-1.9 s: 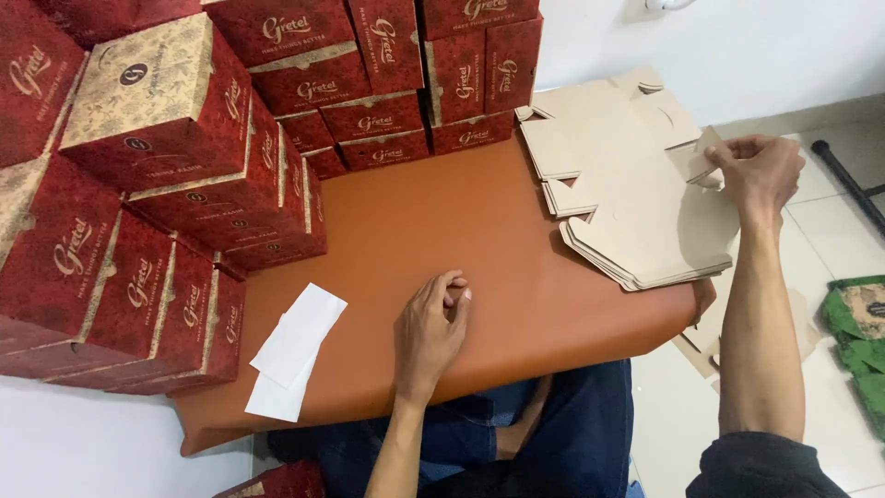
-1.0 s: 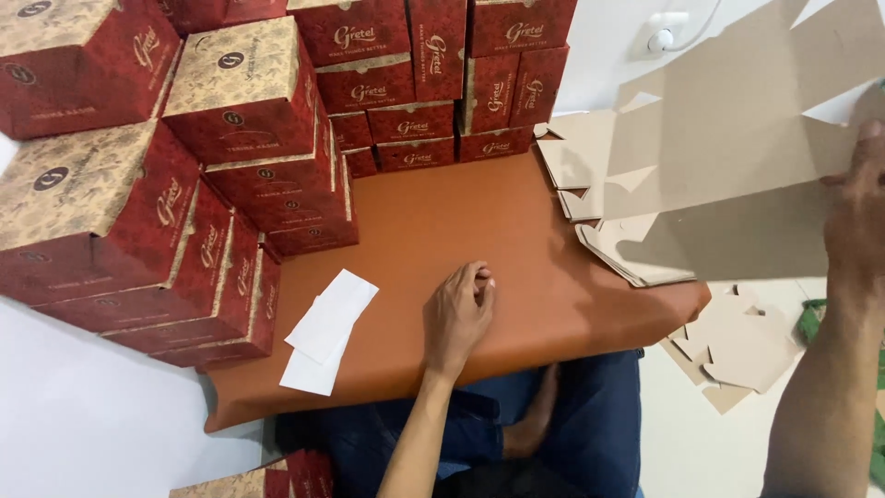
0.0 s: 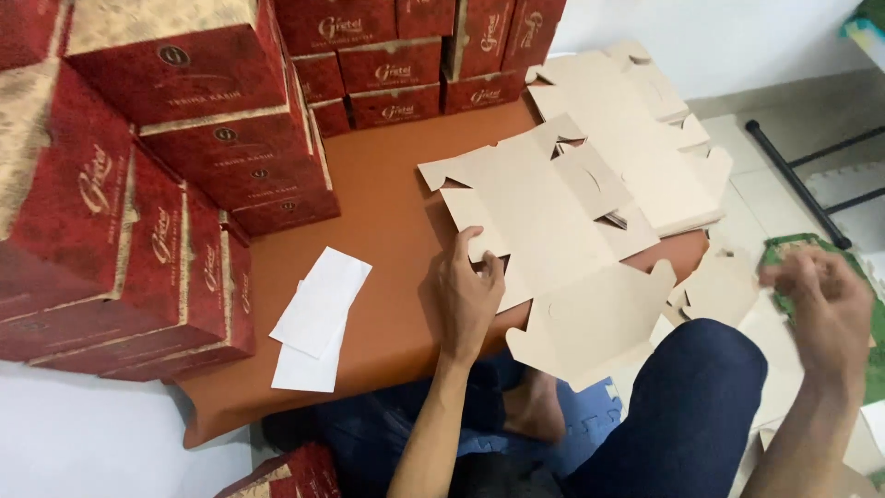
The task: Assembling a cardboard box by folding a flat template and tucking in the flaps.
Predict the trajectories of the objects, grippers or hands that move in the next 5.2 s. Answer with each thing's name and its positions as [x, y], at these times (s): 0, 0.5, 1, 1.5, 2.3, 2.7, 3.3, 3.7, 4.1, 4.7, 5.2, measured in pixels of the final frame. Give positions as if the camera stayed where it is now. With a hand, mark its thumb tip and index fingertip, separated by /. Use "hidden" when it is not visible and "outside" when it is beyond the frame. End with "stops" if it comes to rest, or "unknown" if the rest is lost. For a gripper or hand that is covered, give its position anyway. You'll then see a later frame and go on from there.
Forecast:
flat cardboard box template with red printed side: [553, 249] [540, 246] [542, 240] [544, 243] [503, 240] [511, 234] [516, 235] [510, 230] [508, 233] [502, 229] [497, 226]
left hand: [487, 255]/[483, 233] [484, 258]/[484, 233] [484, 255]/[483, 230] [477, 248]/[477, 224] [512, 297]/[475, 259] [515, 307]/[477, 262] [517, 305]/[480, 261] [514, 299]/[478, 258] [507, 304]/[473, 257] [499, 299]/[471, 261] [499, 300]/[468, 261]
right hand: [796, 253]/[782, 258] [799, 398]/[754, 404] [826, 419]/[747, 464] [742, 358]/[681, 402] [766, 333]/[735, 301] [685, 311]/[700, 294] [605, 320]/[614, 301] [585, 314]/[592, 297] [571, 319]/[579, 303] [574, 317]/[584, 301] [580, 314]/[587, 307]

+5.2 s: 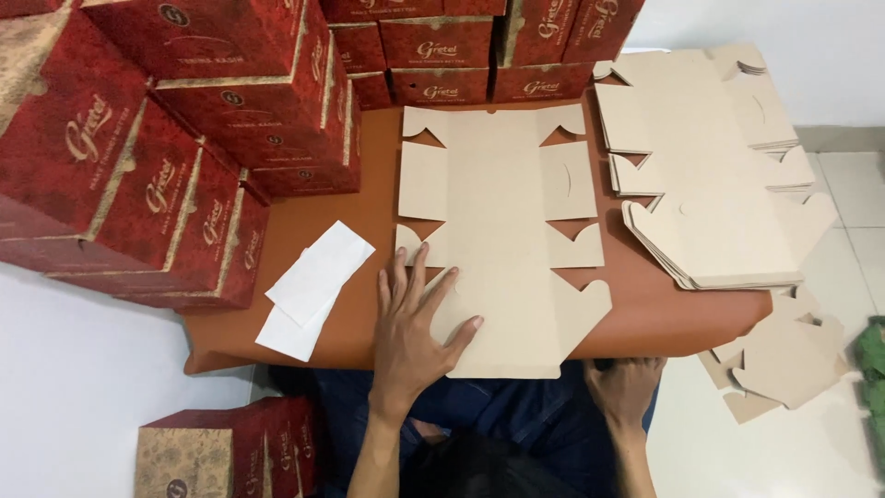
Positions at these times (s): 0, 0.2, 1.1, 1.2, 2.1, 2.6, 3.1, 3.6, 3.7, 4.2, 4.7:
left hand: [480, 317]/[459, 268] [478, 316]/[457, 270] [474, 310]/[455, 269] [475, 310]/[455, 268] [507, 351]/[486, 297] [454, 326]/[435, 279] [482, 361]/[473, 325] [491, 336]/[469, 325] [490, 336]/[469, 326] [485, 339]/[472, 327] [470, 325]/[463, 313]
right hand: [592, 348]/[602, 343] [625, 355]/[628, 346] [568, 324]/[618, 287] [555, 328]/[580, 287] [522, 335]/[517, 294] [552, 327]/[567, 282] [528, 379]/[542, 325] [517, 332]/[538, 328] [517, 332]/[539, 328] [548, 289]/[599, 239] [515, 280]/[512, 244]

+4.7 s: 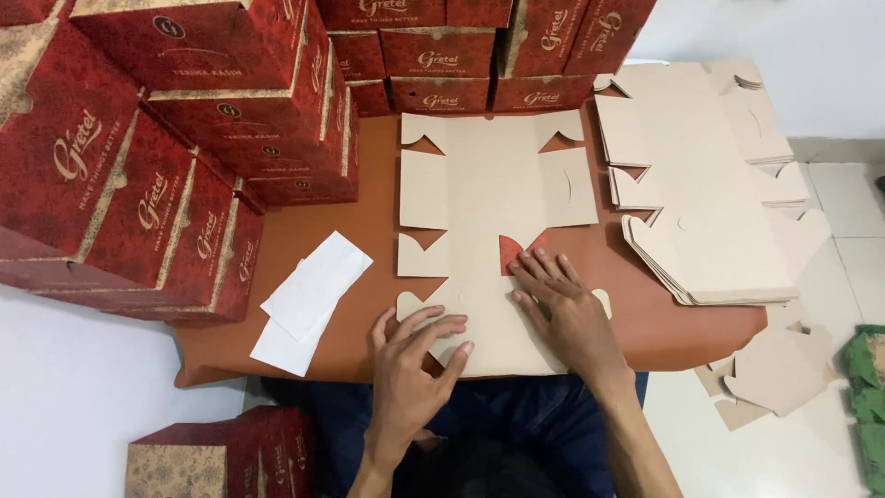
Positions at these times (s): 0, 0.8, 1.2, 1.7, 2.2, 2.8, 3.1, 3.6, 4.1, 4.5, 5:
flat cardboard box template with red printed side: [495, 245] [502, 245] [503, 244] [502, 245] [500, 246] [501, 250] [503, 254] [502, 268] [511, 269] [515, 249] [507, 238]
left hand: [471, 344]/[464, 331] [512, 301]/[492, 265] [501, 300]/[491, 266] [469, 296]/[488, 264] [452, 292]/[436, 260] [478, 342]/[461, 291] [471, 430]/[464, 302] [414, 363]/[462, 321] [450, 345]/[450, 328] [455, 253]/[425, 220] [463, 263]/[412, 194]
right hand: [515, 297]/[513, 260] [512, 294]/[509, 272] [514, 295]/[510, 273] [528, 292]/[529, 262] [554, 280]/[567, 255] [546, 395]/[541, 306] [553, 392]/[542, 316] [589, 364]/[549, 336] [597, 340]/[607, 326] [565, 281]/[621, 219] [551, 243]/[607, 190]

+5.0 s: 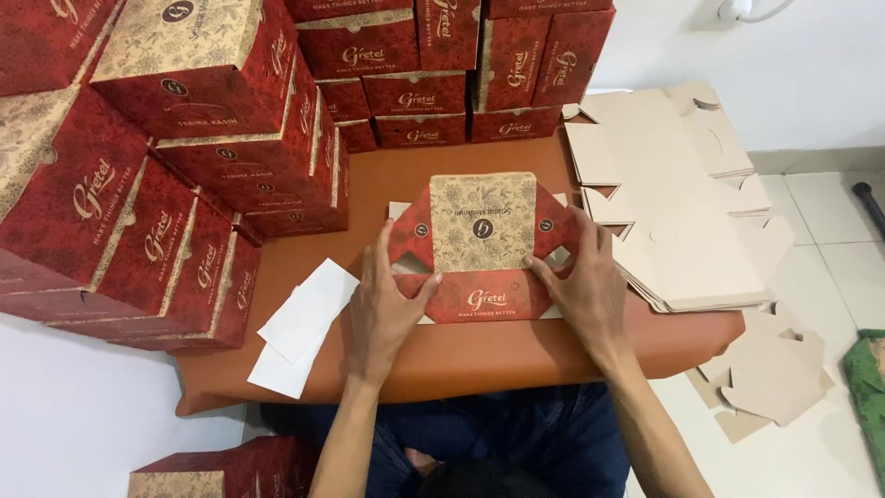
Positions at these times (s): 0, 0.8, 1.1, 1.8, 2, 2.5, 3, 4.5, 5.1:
flat cardboard box template with red printed side: [483, 256] [478, 260] [479, 259] [480, 258] [480, 259] [485, 256] [476, 257] [471, 277] [471, 290]
left hand: [443, 281]/[392, 219] [457, 293]/[456, 261] [459, 297]/[454, 261] [442, 281]/[403, 235] [444, 282]/[394, 240] [443, 283]/[390, 226] [429, 282]/[414, 273] [504, 348]/[473, 293] [463, 343]/[453, 299]
right hand: [526, 259]/[573, 207] [491, 292]/[489, 256] [501, 280]/[489, 253] [514, 277]/[513, 222] [517, 280]/[522, 209] [531, 241]/[549, 206] [533, 293]/[520, 278] [469, 238]/[430, 229] [506, 260]/[487, 237]

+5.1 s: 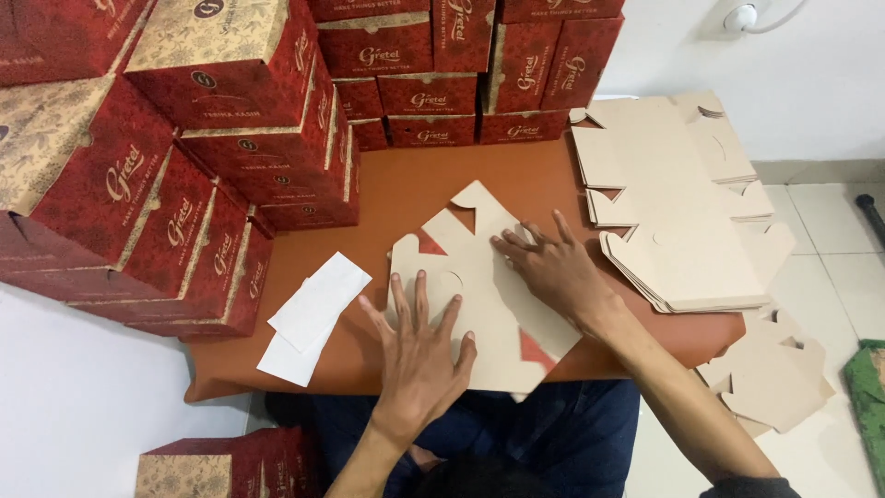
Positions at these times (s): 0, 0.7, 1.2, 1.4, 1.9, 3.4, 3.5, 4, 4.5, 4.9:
flat cardboard box template with red printed side: [477, 288] [478, 293] [485, 265] [488, 259] [483, 246] [474, 244] stops
left hand: [469, 338]/[459, 296] [480, 290]/[455, 247] [472, 250]/[479, 217] [412, 219]/[467, 178] [469, 280]/[472, 245] [434, 355]/[388, 326] [457, 358]/[419, 318] [490, 356]/[480, 322] [426, 336]/[405, 294] [434, 335]/[430, 298]
right hand: [511, 260]/[493, 238] [520, 352]/[514, 320] [505, 359]/[500, 319] [499, 360]/[501, 318] [544, 339]/[558, 300] [507, 339]/[506, 324] [506, 339]/[507, 324] [504, 342]/[505, 324] [556, 321]/[563, 286] [549, 325]/[543, 292]

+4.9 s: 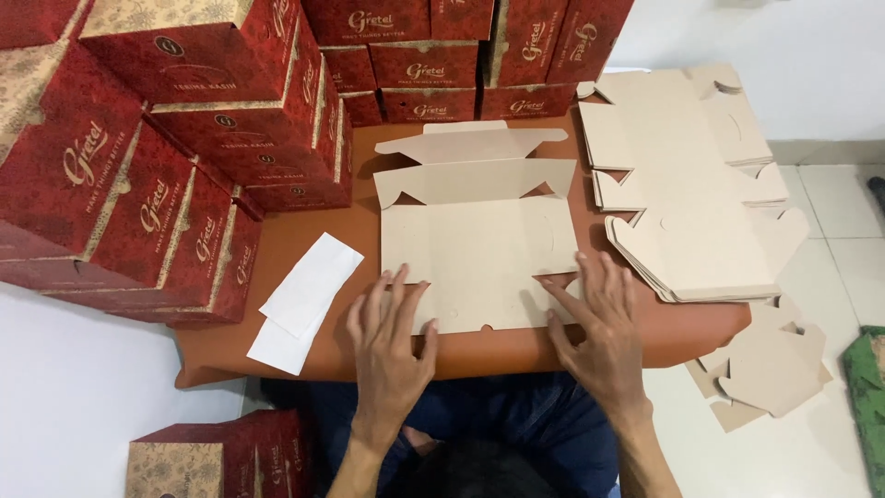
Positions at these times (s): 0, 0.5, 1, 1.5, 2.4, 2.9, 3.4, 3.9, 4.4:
left hand: [431, 321]/[427, 283] [471, 353]/[468, 313] [468, 342]/[472, 317] [463, 274]/[475, 248] [477, 291]/[473, 242] [476, 289]/[472, 242] [482, 293]/[479, 254] [482, 363]/[468, 339] [480, 334]/[476, 297]
right hand: [550, 312]/[545, 278] [509, 360]/[509, 294] [518, 348]/[510, 307] [504, 275]/[492, 243] [486, 289]/[491, 242] [484, 293]/[491, 243] [497, 285]/[501, 257] [523, 341]/[527, 325] [524, 252]/[548, 188]

